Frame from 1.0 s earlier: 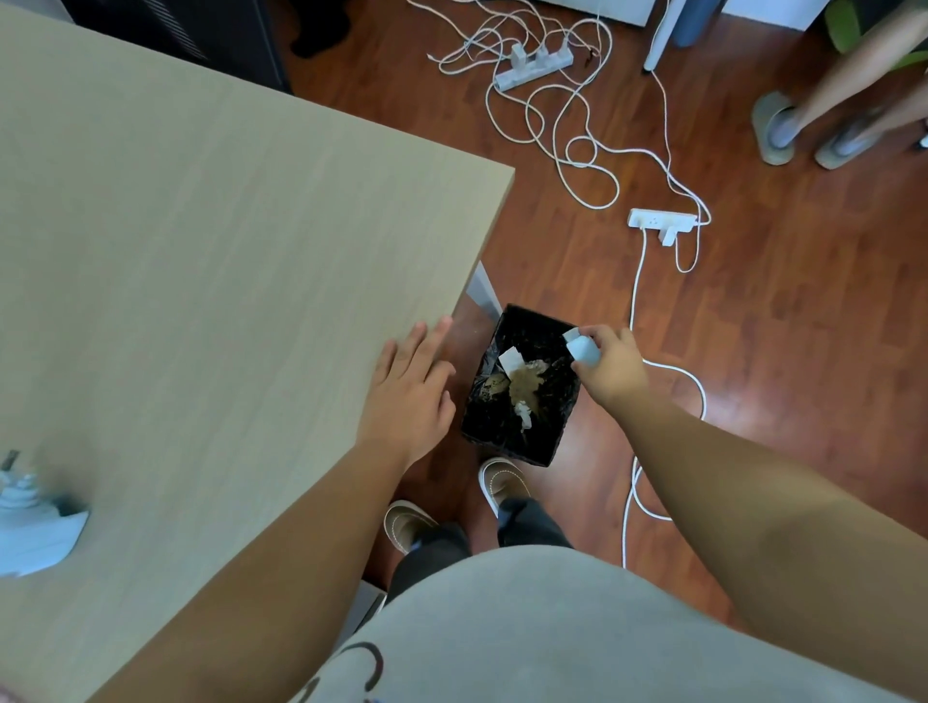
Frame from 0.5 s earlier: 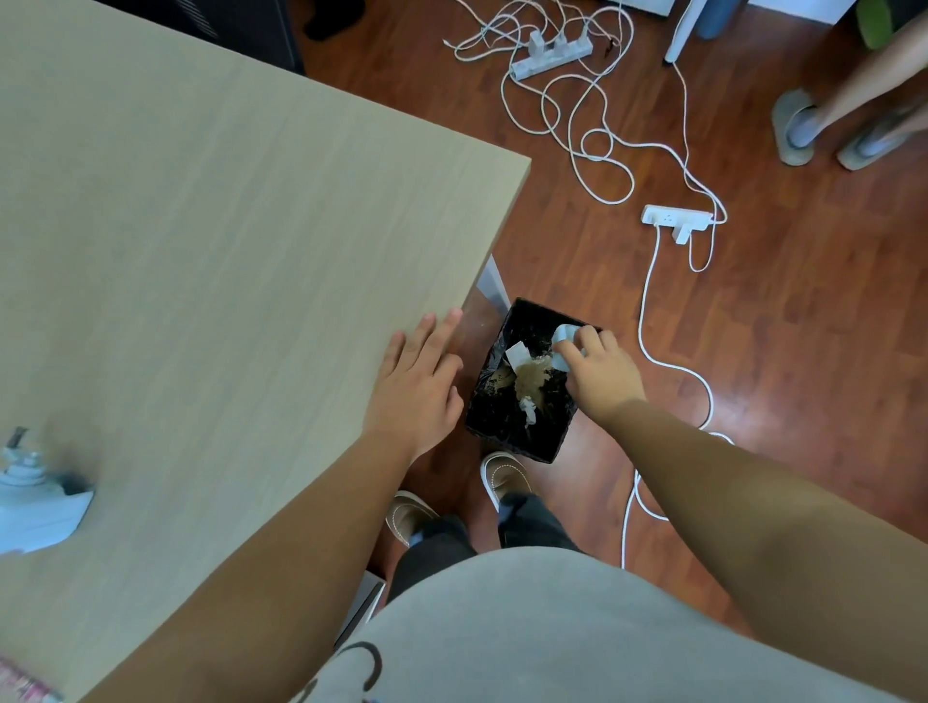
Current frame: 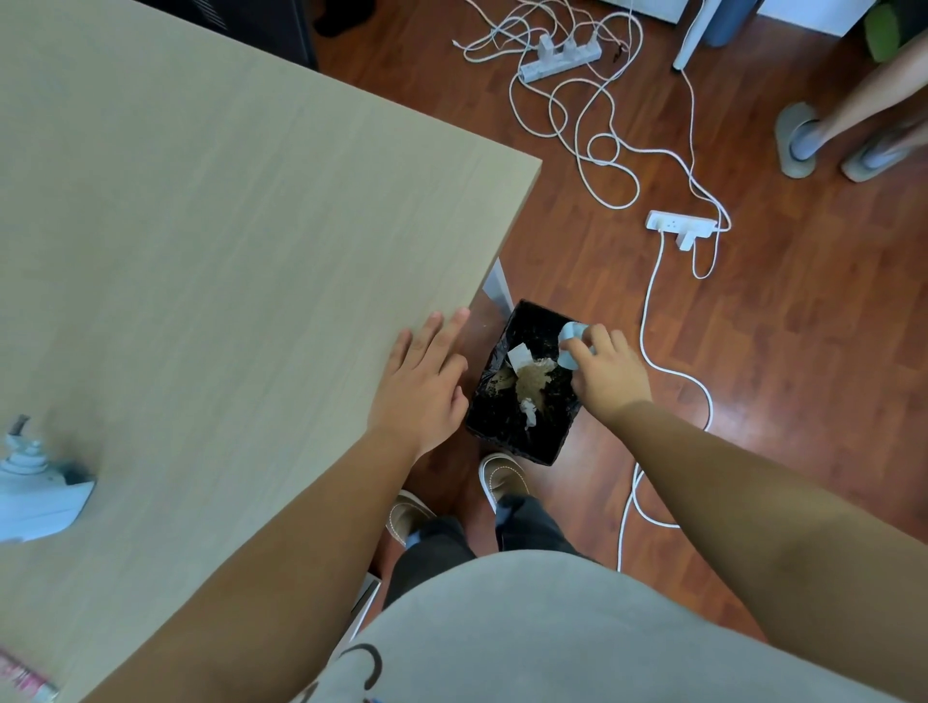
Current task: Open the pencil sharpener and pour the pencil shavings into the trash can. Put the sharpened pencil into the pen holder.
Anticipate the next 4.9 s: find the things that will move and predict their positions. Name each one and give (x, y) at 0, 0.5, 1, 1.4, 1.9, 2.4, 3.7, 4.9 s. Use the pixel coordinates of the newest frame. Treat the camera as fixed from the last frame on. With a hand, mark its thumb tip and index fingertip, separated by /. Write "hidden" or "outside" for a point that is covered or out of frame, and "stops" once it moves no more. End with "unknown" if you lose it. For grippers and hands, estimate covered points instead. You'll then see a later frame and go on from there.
light blue shavings tray: (571, 344) (569, 347) (578, 346) (551, 345) (297, 362) (90, 446) hidden hidden
light blue crank pencil sharpener: (36, 497) (36, 497) (36, 497) (36, 497) (36, 497) (16, 495) outside outside
pink patterned pencil: (19, 677) (19, 677) (19, 677) (19, 677) (19, 677) (19, 677) (19, 677) outside
pink patterned pencil: (26, 671) (26, 671) (26, 671) (26, 671) (26, 671) (26, 671) (26, 671) outside
left hand: (455, 390)/(455, 378) (453, 389)/(454, 379) (455, 391)/(455, 379) (431, 367)/(419, 324) (132, 458)/(79, 423) outside outside outside
right hand: (592, 385)/(574, 357) (589, 383)/(571, 357) (576, 365)/(577, 333) (579, 340)/(566, 325) (317, 342)/(318, 338) (97, 425)/(102, 416) (99, 467)/(101, 473) outside

